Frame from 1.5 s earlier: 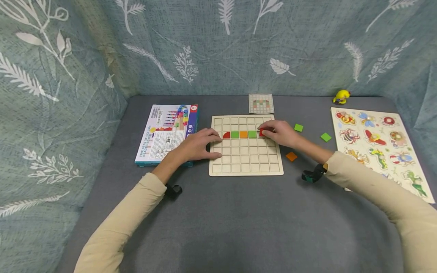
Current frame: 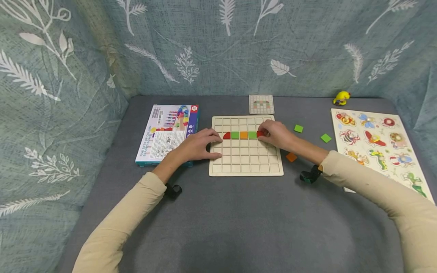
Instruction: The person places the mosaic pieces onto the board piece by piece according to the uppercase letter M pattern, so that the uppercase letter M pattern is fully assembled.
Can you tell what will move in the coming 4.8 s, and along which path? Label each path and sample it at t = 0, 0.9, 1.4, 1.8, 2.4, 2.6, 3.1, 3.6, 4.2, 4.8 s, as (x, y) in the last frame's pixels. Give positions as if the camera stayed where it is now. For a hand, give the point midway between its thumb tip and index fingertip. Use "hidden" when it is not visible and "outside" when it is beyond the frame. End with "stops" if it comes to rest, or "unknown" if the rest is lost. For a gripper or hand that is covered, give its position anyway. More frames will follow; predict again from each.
right hand: (249, 137) (249, 138) (249, 139) (248, 139) (271, 131) (282, 130) stops

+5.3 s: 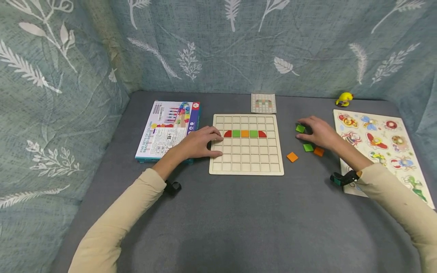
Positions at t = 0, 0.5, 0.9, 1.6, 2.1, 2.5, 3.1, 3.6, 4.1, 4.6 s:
green square tile: (300, 128) (300, 129) (277, 130) (229, 141) stops
right hand: (287, 129) (288, 131) (266, 133) (221, 143) (218, 143) (217, 143) (217, 143) (218, 144) (237, 150) (289, 149)

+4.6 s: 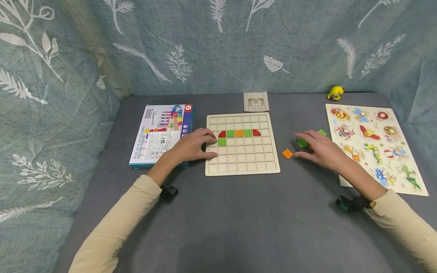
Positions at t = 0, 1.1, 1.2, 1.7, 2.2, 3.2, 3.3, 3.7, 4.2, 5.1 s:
orange square tile: (287, 153) (284, 154) (284, 155) (262, 154) (225, 151) (220, 152) stops
right hand: (283, 146) (275, 159) (275, 159) (252, 156) (217, 152) (212, 154) stops

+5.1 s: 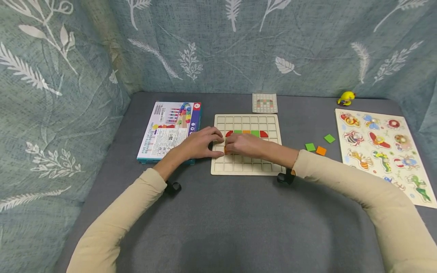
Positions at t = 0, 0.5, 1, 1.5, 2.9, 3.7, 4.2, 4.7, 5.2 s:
green square tile: (310, 147) (310, 147) (310, 147) (310, 147) (310, 146) (277, 143) (264, 143) stops
right hand: (219, 153) (221, 154) (281, 156) (314, 144) (301, 151) (268, 145) (256, 145) stops

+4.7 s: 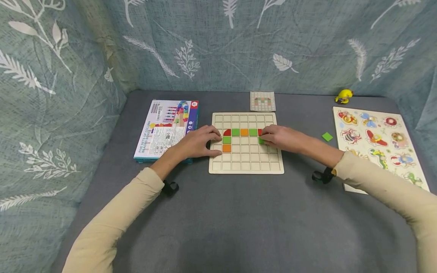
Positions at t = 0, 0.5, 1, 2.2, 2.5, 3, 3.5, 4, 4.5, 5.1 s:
right hand: (254, 142) (254, 142) (253, 142) (254, 142) (254, 142) (254, 142) (254, 142) (253, 143) (259, 141) (307, 143)

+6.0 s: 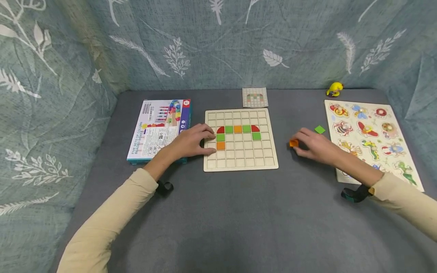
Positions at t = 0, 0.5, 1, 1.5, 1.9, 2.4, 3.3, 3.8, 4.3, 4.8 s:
orange square tile: (294, 143) (259, 148) (256, 146) stops
right hand: (281, 146) (249, 148) stops

